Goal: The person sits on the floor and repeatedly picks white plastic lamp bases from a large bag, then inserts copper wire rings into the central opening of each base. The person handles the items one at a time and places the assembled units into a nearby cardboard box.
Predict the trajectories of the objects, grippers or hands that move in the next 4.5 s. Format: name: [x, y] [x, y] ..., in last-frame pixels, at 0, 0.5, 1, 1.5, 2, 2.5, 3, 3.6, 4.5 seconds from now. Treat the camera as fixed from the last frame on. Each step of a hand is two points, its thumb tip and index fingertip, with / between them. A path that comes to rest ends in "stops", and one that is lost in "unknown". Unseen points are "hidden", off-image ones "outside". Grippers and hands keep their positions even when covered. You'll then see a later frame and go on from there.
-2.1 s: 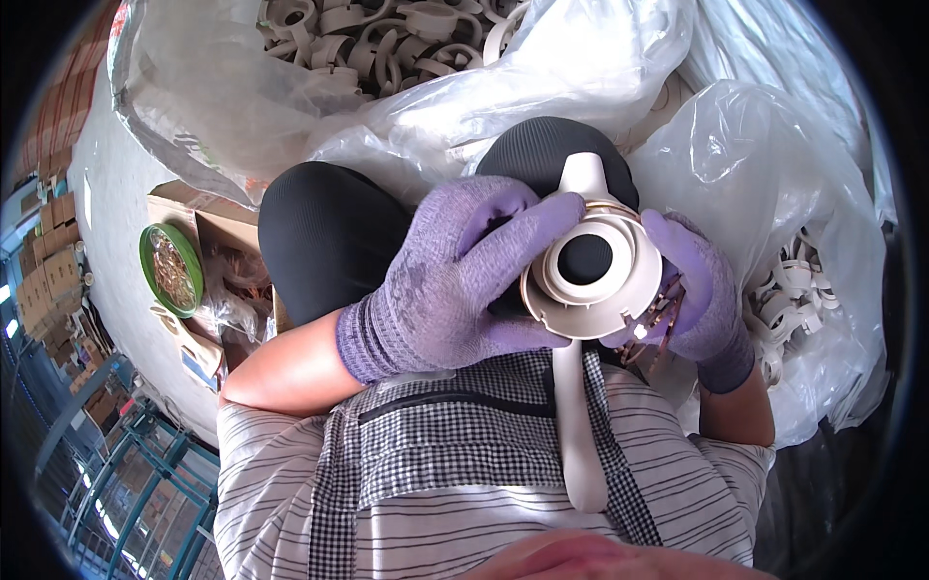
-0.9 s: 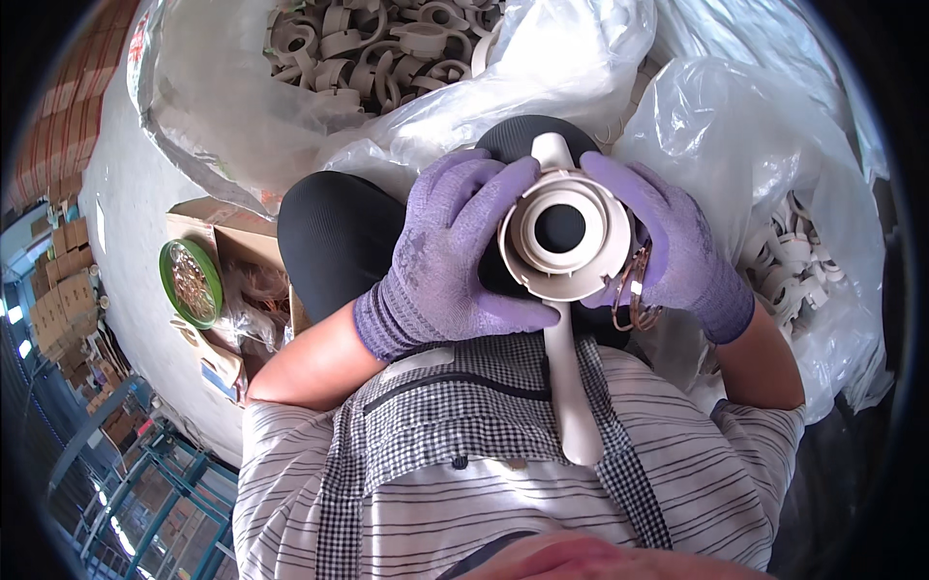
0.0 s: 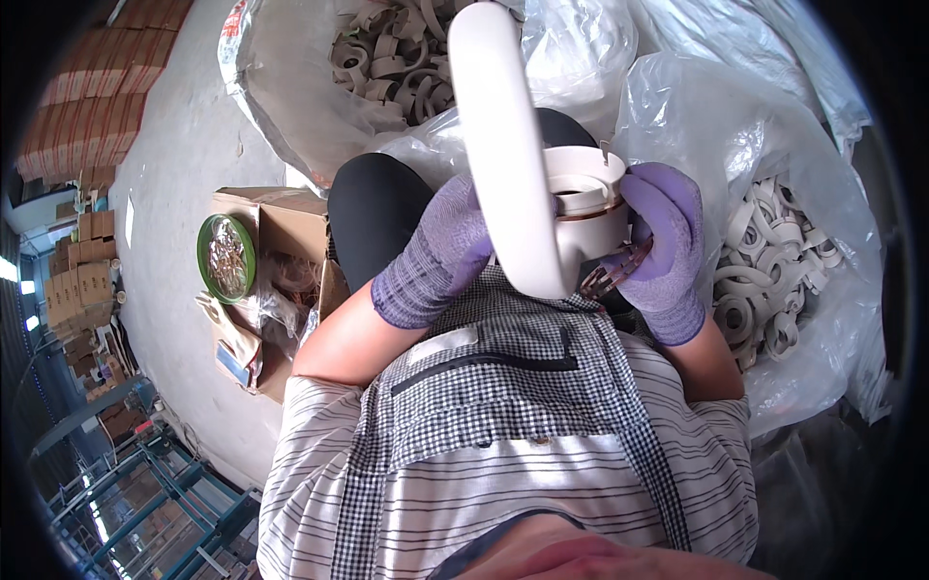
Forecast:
white plastic base with handle: [575, 206] [612, 243] [627, 268] hidden hidden hidden hidden hidden hidden
copper ring: [581, 212] [619, 225] [639, 252] hidden hidden hidden hidden hidden hidden
bunch of copper rings: [615, 270] [636, 335] [631, 346] [760, 331] [658, 262] [661, 254] [665, 257] [665, 244] [635, 221]
left hand: [541, 204]/[546, 160] [577, 321]/[551, 262] [584, 330]/[562, 259] [538, 251]/[528, 185] [391, 83]/[376, 73] [388, 93]/[376, 87] [377, 99]/[370, 95] [393, 77]/[379, 84] [527, 245]/[539, 218]
right hand: [578, 237]/[619, 167] [580, 249]/[575, 175] [600, 273]/[579, 185] [800, 280]/[778, 225] [638, 187]/[612, 170] [638, 192]/[617, 167] [646, 192]/[617, 171] [637, 184]/[612, 167] [630, 130]/[609, 98]

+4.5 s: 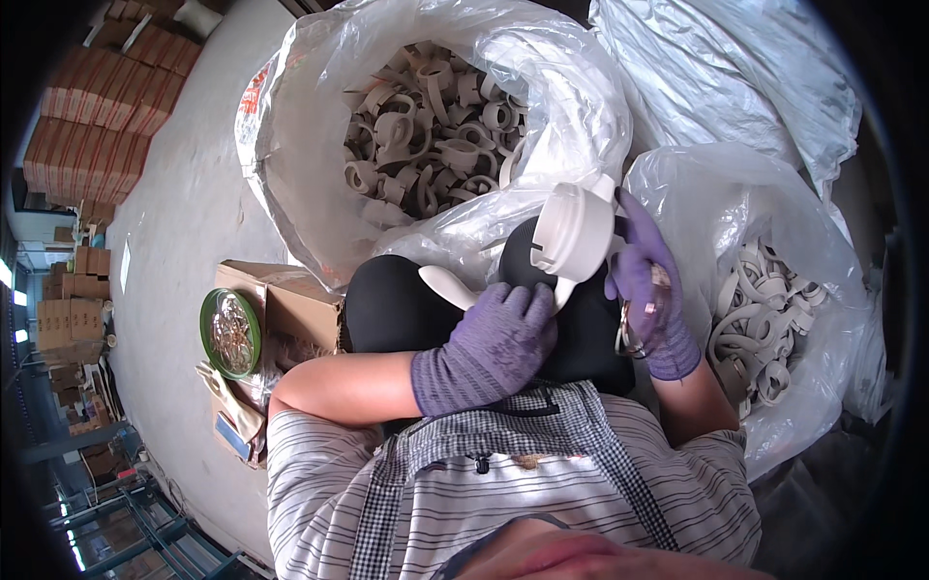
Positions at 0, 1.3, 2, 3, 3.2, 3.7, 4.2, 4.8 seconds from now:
white plastic base with handle: [573, 232] [570, 295] stops
copper ring: hidden [589, 296] [592, 304] [590, 293] [598, 286] [650, 284] [598, 342] [605, 310]
bunch of copper rings: [639, 316] [621, 311] [682, 354] [665, 365] [669, 365] [656, 381] [666, 374] [645, 370]
left hand: [540, 342]/[550, 316] [557, 298]/[569, 304] [545, 291]/[568, 301] [542, 286]/[570, 285] [555, 302]/[569, 275] [566, 313]/[577, 319] [532, 324]/[546, 330] [555, 321]/[553, 265]
right hand: [637, 235]/[615, 198] [599, 256]/[595, 221] [662, 275]/[647, 266] [634, 305]/[626, 312] [640, 301]/[634, 304] [614, 360]/[609, 339] [647, 342]/[642, 296] [628, 302]/[620, 272]

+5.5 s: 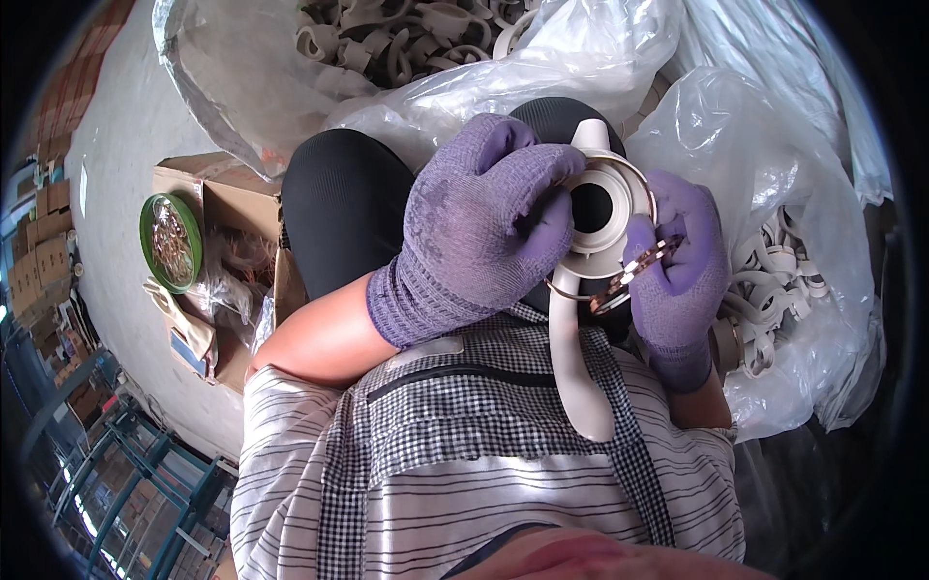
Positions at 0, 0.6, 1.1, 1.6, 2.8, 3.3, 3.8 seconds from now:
white plastic base with handle: [598, 215] [595, 213] [594, 217] [597, 217] [594, 281] [657, 312] [610, 221]
copper ring: [597, 228] [593, 225] [591, 224] [594, 223] [593, 256] [663, 299] hidden
bunch of copper rings: [634, 274] [640, 285] [644, 284] [649, 265] [623, 316] [643, 354] [640, 259]
left hand: [556, 198]/[570, 155] [552, 197]/[576, 162] [557, 223]/[568, 164] [551, 280]/[590, 159] [567, 296]/[582, 184] [585, 360]/[609, 336] [598, 292]/[583, 233]
right hand: [635, 220]/[649, 179] [649, 237]/[647, 180] [601, 299]/[631, 182] [602, 298]/[625, 170] [607, 255]/[679, 211] [627, 270]/[636, 189] [639, 208]/[634, 154]

